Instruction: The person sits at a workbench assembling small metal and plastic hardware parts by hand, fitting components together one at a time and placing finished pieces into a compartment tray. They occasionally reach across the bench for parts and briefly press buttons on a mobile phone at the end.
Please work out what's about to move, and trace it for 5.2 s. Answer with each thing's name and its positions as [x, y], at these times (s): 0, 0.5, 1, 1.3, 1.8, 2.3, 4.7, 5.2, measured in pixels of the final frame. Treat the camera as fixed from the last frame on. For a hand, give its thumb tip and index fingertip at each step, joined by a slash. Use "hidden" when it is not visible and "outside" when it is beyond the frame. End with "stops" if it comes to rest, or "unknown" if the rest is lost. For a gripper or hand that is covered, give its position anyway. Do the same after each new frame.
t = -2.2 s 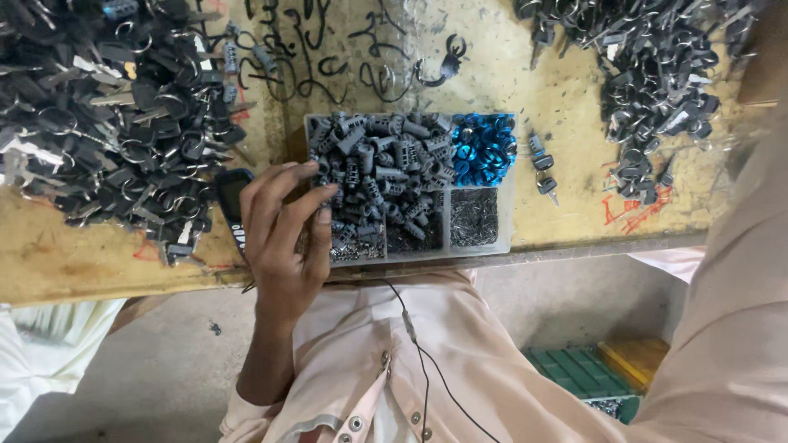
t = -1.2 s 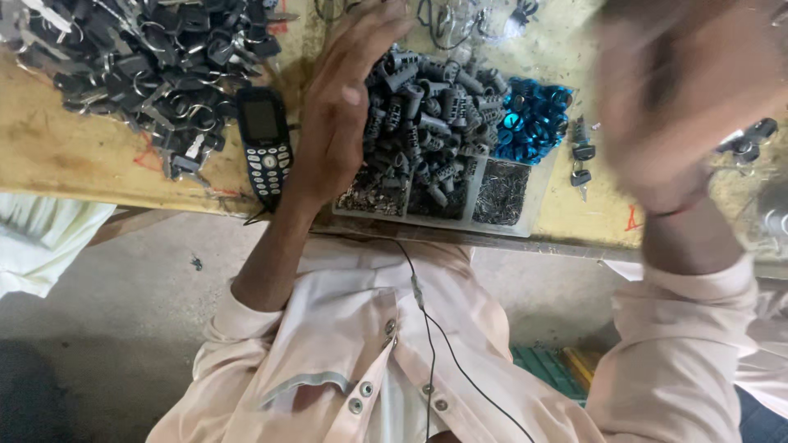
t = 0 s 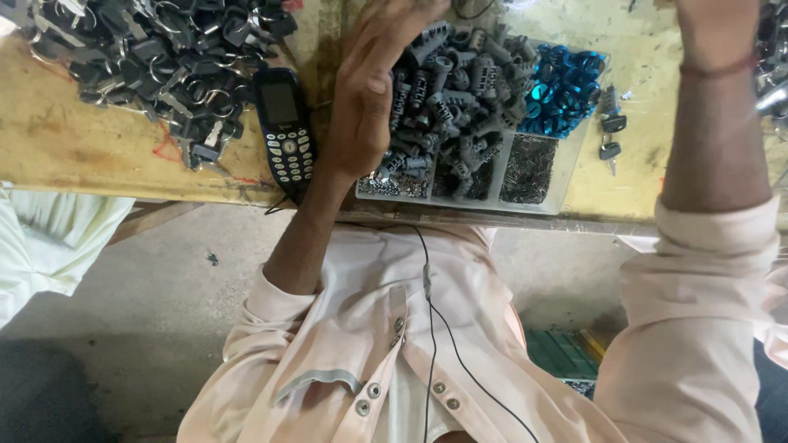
grey slotted lock barrel: hidden hidden [544, 68] [502, 143] hidden hidden hidden hidden
grey slotted lock barrel: hidden hidden hidden hidden hidden hidden [584, 61] [415, 120]
left hand: [375, 82]/[440, 5] [377, 108]/[408, 46] [452, 215]/[448, 206] [461, 202]/[451, 202] [464, 209]/[444, 206] [402, 138]/[396, 122] [352, 99]/[379, 34] [374, 95]/[420, 35]

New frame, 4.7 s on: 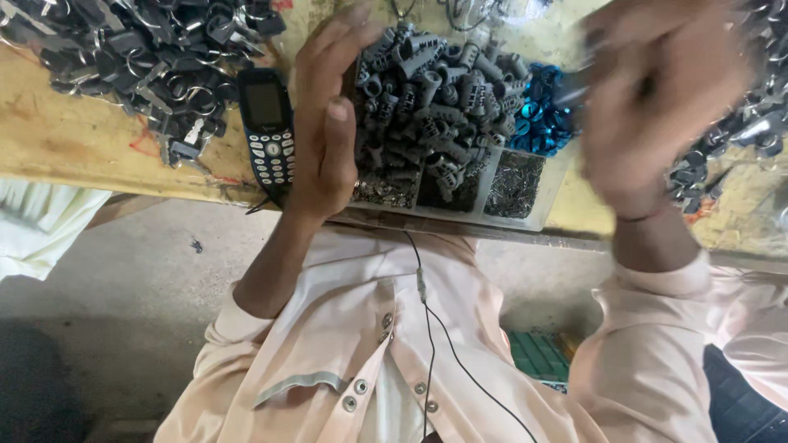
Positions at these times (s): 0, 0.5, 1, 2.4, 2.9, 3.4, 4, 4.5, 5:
grey slotted lock barrel: [571, 90] [403, 131] hidden hidden hidden hidden hidden hidden hidden
left hand: [337, 110]/[369, 43] [361, 106]/[412, 45] [287, 180]/[331, 83] [120, 144]/[48, 115] [97, 161]/[29, 147] [352, 209]/[358, 195] [366, 228]/[370, 213] [364, 226]/[382, 200] [371, 224]/[379, 205]
right hand: [515, 81]/[520, 88] [411, 131]/[416, 119] [664, 208]/[629, 215] [580, 203]/[565, 206] [585, 206]/[567, 211] [460, 205]/[472, 203] [460, 208]/[466, 206] [464, 207]/[471, 205] [473, 206]/[478, 198]

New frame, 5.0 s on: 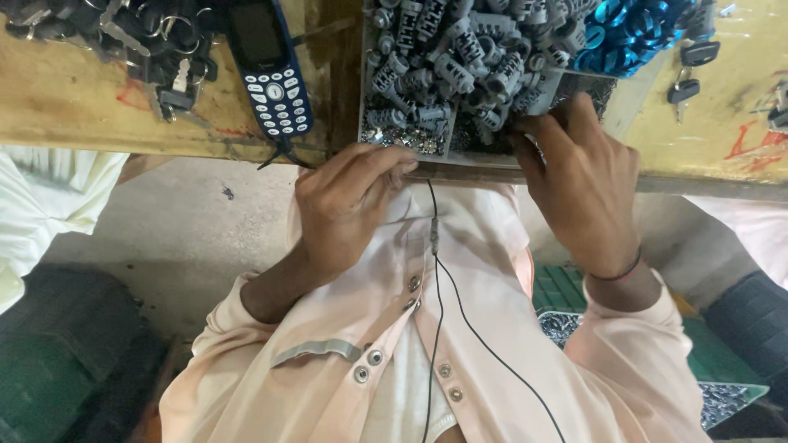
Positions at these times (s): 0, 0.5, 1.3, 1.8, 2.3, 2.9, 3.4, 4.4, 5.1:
tiny metal shutter with spring: [412, 164] [494, 181] [521, 158] [517, 167] [514, 177] [490, 178] [498, 183] [484, 213] [497, 194]
left hand: [398, 169]/[407, 147] [473, 189]/[483, 172] [504, 161]/[517, 145] [500, 172]/[517, 153] [499, 184]/[516, 169] [487, 185]/[487, 172] [493, 186]/[491, 172] [476, 217]/[478, 210] [491, 198]/[482, 192]
right hand: [519, 139]/[526, 130] [544, 132]/[547, 138] [535, 155]/[519, 155] [527, 167]/[509, 163] [518, 178]/[507, 170] [541, 154]/[556, 148] [573, 151]/[585, 139] [503, 199]/[528, 172] [513, 187]/[516, 173]

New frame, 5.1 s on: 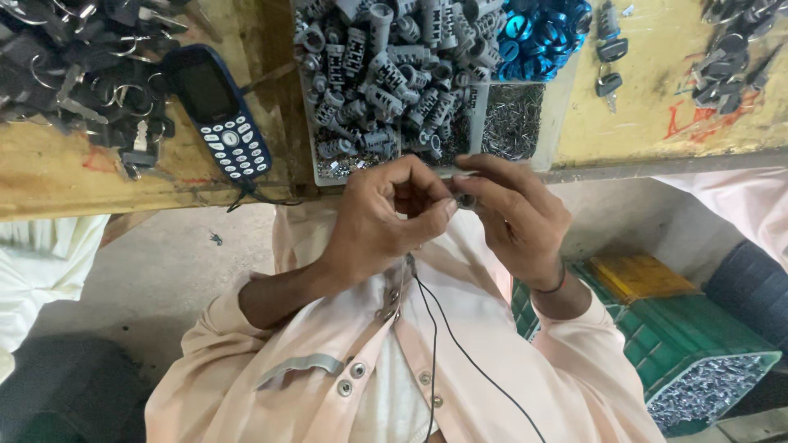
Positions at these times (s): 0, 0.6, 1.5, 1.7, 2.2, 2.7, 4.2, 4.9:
pair of black-headed keys with lock barrel: [611, 53] [611, 53] [611, 53] [611, 53] [611, 53] [611, 53] [535, 114] hidden
shiny blue lock cap: hidden hidden hidden hidden [510, 166] [468, 183] hidden hidden
left hand: [448, 206]/[440, 202] [446, 217]/[430, 216] [449, 214]/[451, 194] [451, 224]/[460, 204] [453, 215]/[459, 202] [455, 209]/[460, 179] [422, 227]/[413, 217] [351, 171]/[347, 163]
right hand: [469, 193]/[467, 180] [474, 204]/[457, 195] [473, 187]/[476, 153] [540, 59]/[549, 41] [518, 154]/[518, 135] [465, 205]/[478, 175] [513, 194]/[527, 133] [470, 147]/[476, 135]

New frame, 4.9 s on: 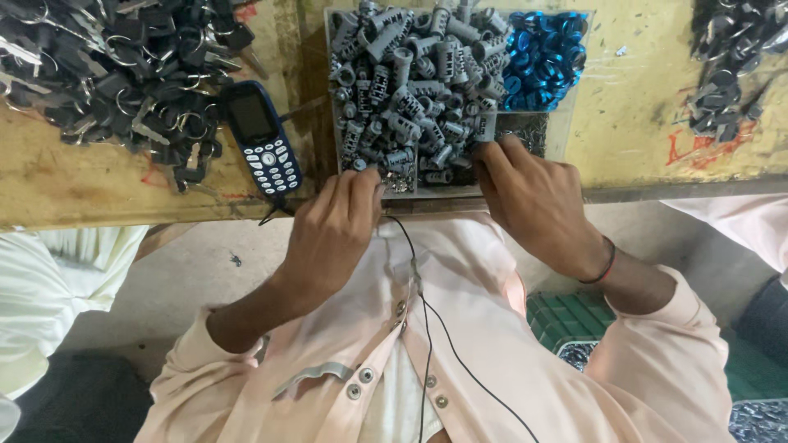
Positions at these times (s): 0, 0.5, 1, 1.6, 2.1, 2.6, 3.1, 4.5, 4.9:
tiny metal shutter with spring: hidden [461, 188] [479, 198] [467, 192] [462, 203] [474, 205] [476, 217] [467, 215] [466, 218]
left hand: [372, 193]/[368, 185] [452, 191]/[457, 180] [464, 199]/[477, 185] [458, 193]/[458, 180] [453, 207]/[458, 194] [464, 210]/[467, 199] [469, 222]/[471, 211] [458, 218]/[461, 205] [455, 218]/[460, 209]
right hand: [481, 172]/[487, 162] [497, 182]/[494, 180] [486, 196]/[477, 195] [476, 191]/[482, 177] [519, 172]/[531, 165] [521, 173]/[529, 167] [532, 171]/[534, 168] [477, 223]/[480, 215] [471, 226]/[480, 216]

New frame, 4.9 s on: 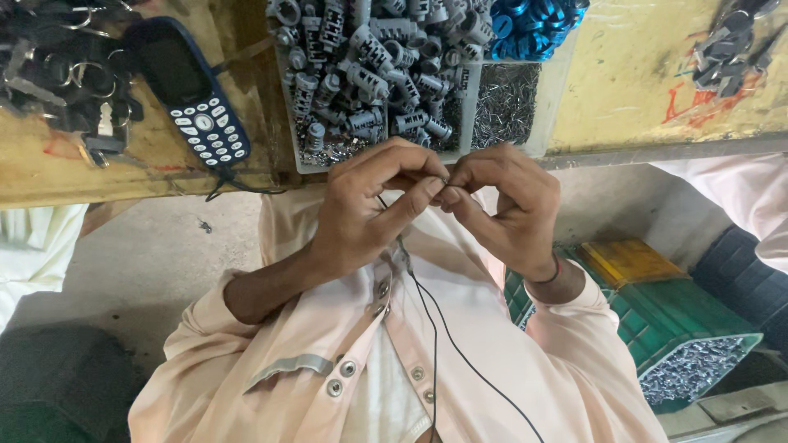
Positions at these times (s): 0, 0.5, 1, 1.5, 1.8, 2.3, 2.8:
grey slotted lock barrel: hidden hidden [437, 127] [453, 188] [443, 187] [440, 169] [462, 202]
tiny metal shutter with spring: [445, 183] [436, 189] [437, 200] [441, 194] [436, 189] hidden hidden
left hand: [432, 185]/[437, 174] [431, 192]/[437, 183] [429, 208]/[431, 198] [432, 202]/[432, 193] [434, 199]/[427, 197] [439, 188]/[432, 174] [447, 214]/[453, 202]
right hand: [450, 192]/[460, 181] [439, 194]/[445, 190] [455, 144]/[463, 124] [458, 189]/[462, 169] [471, 187]/[448, 176] [446, 171]/[443, 157] outside

